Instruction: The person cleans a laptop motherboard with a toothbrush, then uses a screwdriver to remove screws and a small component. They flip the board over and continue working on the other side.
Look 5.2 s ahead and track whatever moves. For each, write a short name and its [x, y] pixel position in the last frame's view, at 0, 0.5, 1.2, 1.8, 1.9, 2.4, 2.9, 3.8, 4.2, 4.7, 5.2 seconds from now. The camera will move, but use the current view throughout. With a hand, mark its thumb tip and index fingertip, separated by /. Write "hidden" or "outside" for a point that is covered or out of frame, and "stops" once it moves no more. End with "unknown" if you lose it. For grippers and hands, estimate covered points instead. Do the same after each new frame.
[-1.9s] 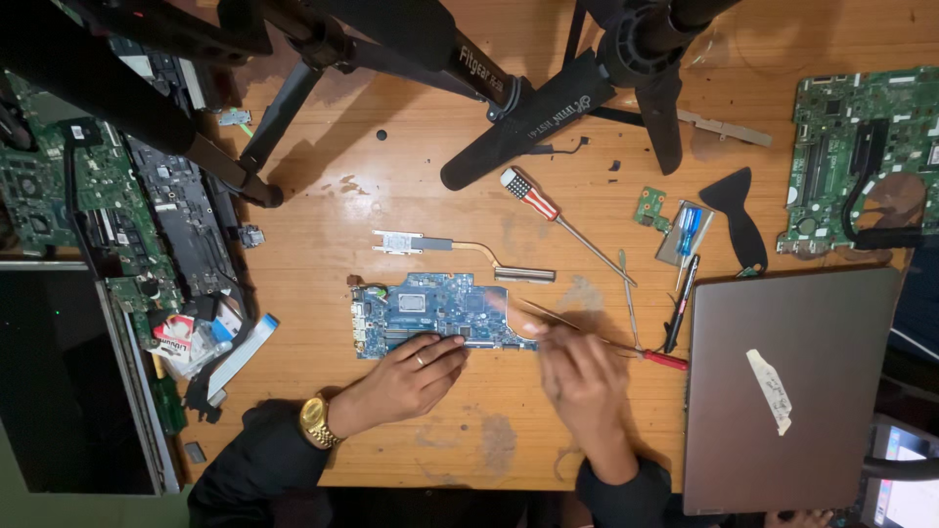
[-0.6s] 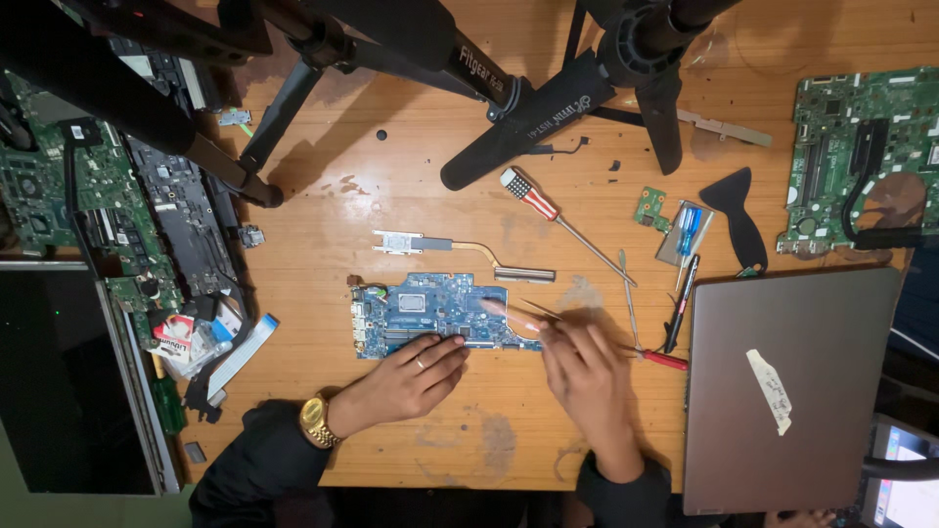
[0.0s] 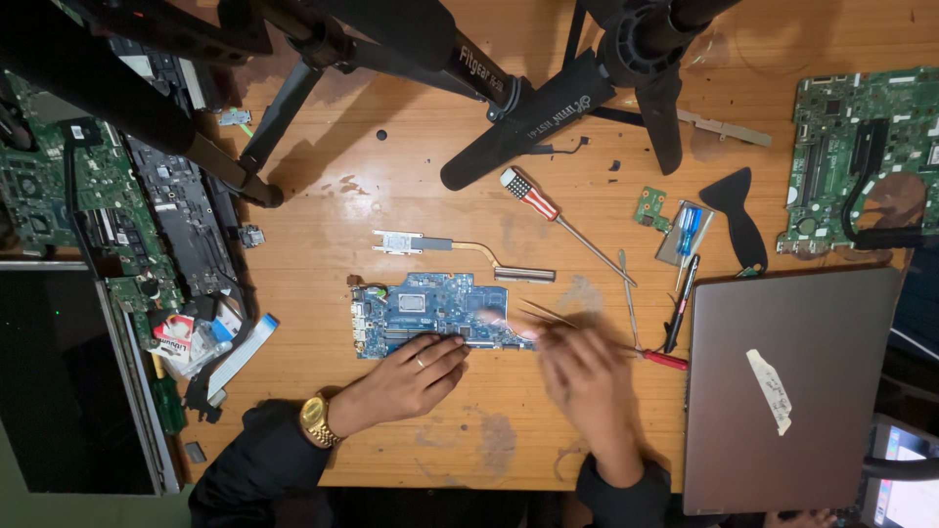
pink and white toothbrush: [537, 339] [531, 342] [509, 338] [536, 318] [515, 336] [525, 342] [609, 299] [613, 287] stops
heatsink with heat pipe: [467, 245] [467, 245] [467, 245] [467, 245] [467, 245] [467, 245] [467, 245] [467, 245] [467, 245] [469, 250] [473, 278]
right hand: [545, 346]/[547, 339] [533, 349]/[535, 342] [515, 340]/[517, 339] [542, 332]/[543, 321] [524, 340]/[525, 333] [534, 350]/[536, 346] [547, 325]/[556, 303] [594, 315]/[600, 292] [567, 312]/[573, 298] [525, 294]/[531, 276] [536, 308]/[533, 273]

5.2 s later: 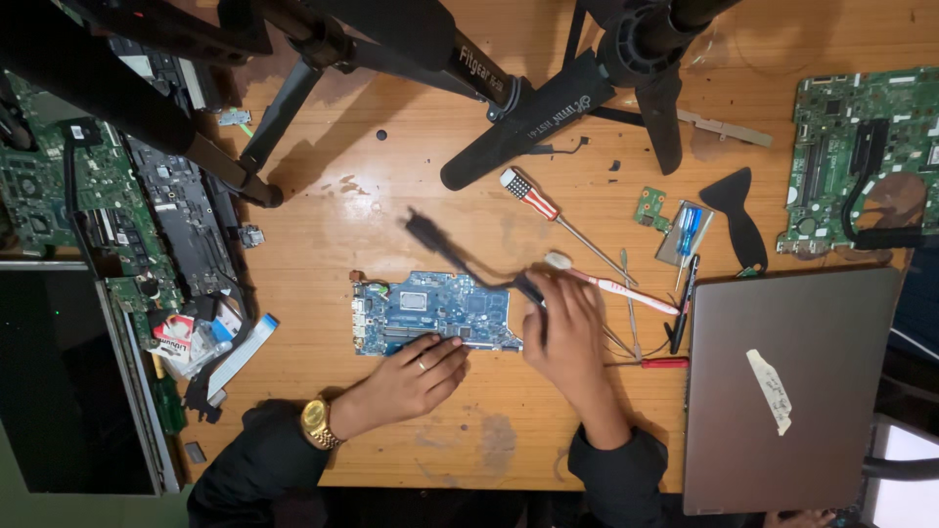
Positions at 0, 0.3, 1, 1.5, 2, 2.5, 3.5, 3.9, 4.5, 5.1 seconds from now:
heatsink with heat pipe: [474, 277] [471, 326] [470, 314] stops
left hand: [452, 374]/[460, 365] [417, 388]/[418, 385] [370, 311]/[373, 283] [392, 320]/[392, 291] [396, 316]/[392, 293] [389, 313]/[387, 295] [365, 311]/[362, 290] [292, 311]/[302, 298] [339, 306]/[338, 294] [338, 305]/[335, 296]
right hand: [537, 308]/[533, 273] [527, 321]/[528, 306] [527, 310]/[523, 292] [524, 306]/[522, 288] [527, 303]/[522, 284] [527, 301]/[526, 285] [521, 308]/[533, 279] [539, 298]/[552, 282] [580, 291]/[587, 288] [621, 285]/[627, 281]

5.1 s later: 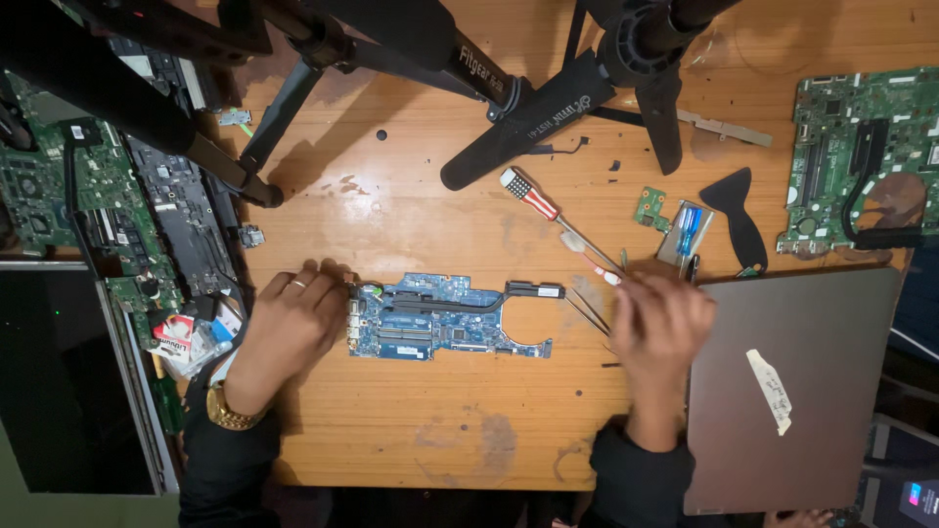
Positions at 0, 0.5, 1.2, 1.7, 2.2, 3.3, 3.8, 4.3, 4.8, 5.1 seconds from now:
screwdriver with American flag handle: [552, 213] [553, 213] [553, 223] [598, 231] [614, 244] [556, 449] [542, 471] [568, 401] [506, 337] [477, 336]
left hand: [338, 306]/[335, 296] [340, 301]/[337, 289] [340, 300]/[338, 293] [336, 306]/[341, 289] [349, 295]/[348, 285] [415, 389]/[418, 386] [421, 384]/[427, 384] [399, 367]/[411, 348] [441, 375]/[419, 325] [447, 367]/[420, 321]
right hand: [621, 285]/[627, 281] [599, 271]/[610, 254] [607, 273]/[609, 264] [651, 277]/[653, 273] [656, 289]/[659, 285] [459, 421]/[453, 412] [454, 422]/[448, 409] [477, 383]/[473, 388] [456, 320]/[458, 319] [448, 313]/[443, 307]

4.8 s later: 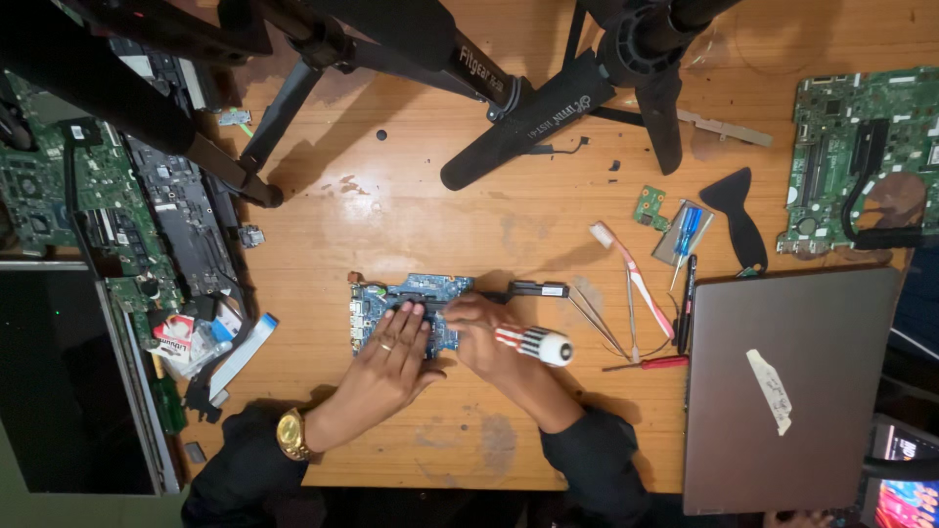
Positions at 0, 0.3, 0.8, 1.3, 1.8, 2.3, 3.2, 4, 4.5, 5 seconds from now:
screwdriver with American flag handle: [508, 337] [478, 336] [460, 336] [443, 346] [409, 352] [410, 360] [406, 371] [421, 375] [416, 383] [423, 380]
left hand: [442, 375]/[420, 325] [448, 367]/[421, 321] [447, 365]/[421, 321] [439, 365]/[422, 321] [439, 352]/[422, 322] [423, 351]/[411, 328] [428, 347]/[425, 328] [426, 353]/[428, 334] [435, 353]/[440, 334] [428, 351]/[429, 334]
right hand: [457, 319]/[459, 319] [449, 313]/[444, 307] [444, 316]/[439, 301] [439, 321]/[435, 304] [416, 310]/[441, 310] [421, 311]/[444, 315] [433, 321]/[432, 314] [433, 325]/[433, 314] [433, 325]/[433, 312] [432, 322]/[444, 313]

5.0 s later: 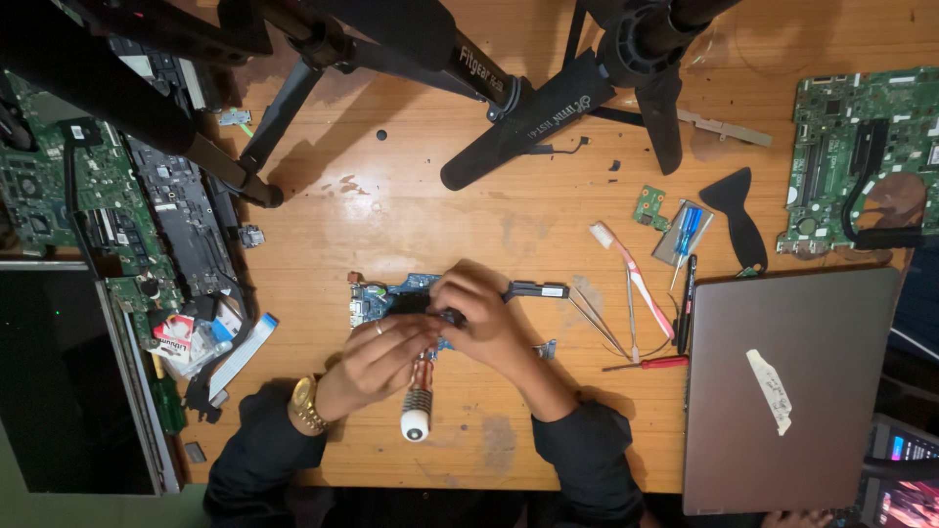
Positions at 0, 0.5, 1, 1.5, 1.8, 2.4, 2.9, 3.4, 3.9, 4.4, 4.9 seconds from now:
screwdriver with American flag handle: [421, 378] [412, 374] [428, 387] [410, 376] [409, 372] [410, 366] [402, 365] [513, 378] [492, 407] [490, 414] [503, 374]
left hand: [427, 350]/[428, 332] [433, 345]/[430, 327] [441, 357]/[439, 338] [429, 346]/[433, 328] [410, 353]/[415, 327] [314, 289]/[317, 282] [318, 298]/[319, 293] [373, 344]/[374, 343] [365, 344]/[370, 343] [365, 347]/[370, 347] [373, 353]/[372, 350]
right hand: [430, 320]/[443, 312] [443, 319]/[442, 314] [437, 325]/[430, 313] [442, 315]/[441, 312] [438, 311]/[441, 311] [435, 312]/[429, 314] [430, 312]/[428, 315] [408, 361]/[410, 356] [397, 371]/[396, 365] stops

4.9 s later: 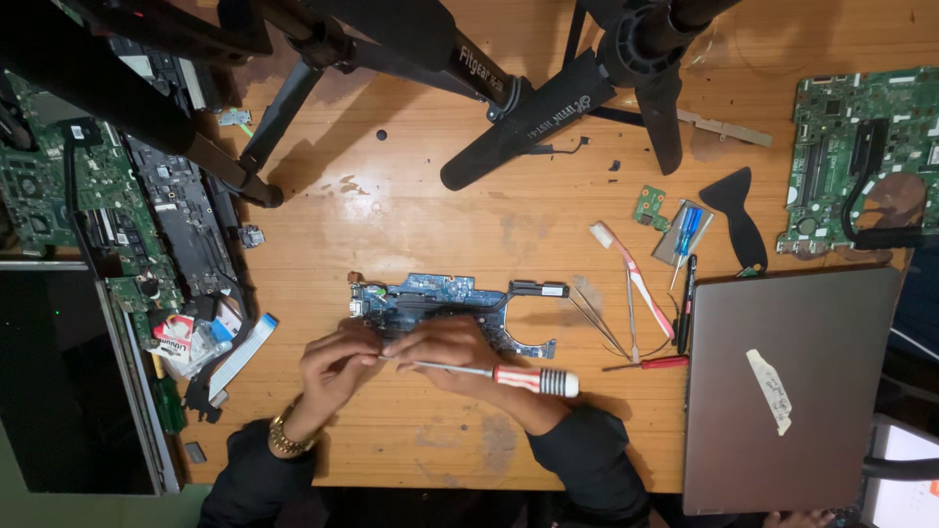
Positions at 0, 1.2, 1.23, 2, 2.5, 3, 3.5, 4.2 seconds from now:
screwdriver with American flag handle: [503, 375] [418, 350] [418, 350] [394, 361] [392, 362] [309, 378] [338, 366] [318, 350]
left hand: [373, 354]/[373, 351] [338, 313]/[353, 308] [338, 313]/[354, 308] [341, 315]/[355, 310] [346, 316]/[357, 311] [349, 316]/[358, 310] [374, 362]/[360, 328] [355, 336]/[366, 327]
right hand: [395, 367]/[397, 361] [401, 333]/[392, 311] [400, 332]/[393, 310] [380, 328]/[397, 321] [382, 328]/[398, 321] [383, 332]/[374, 318] stops

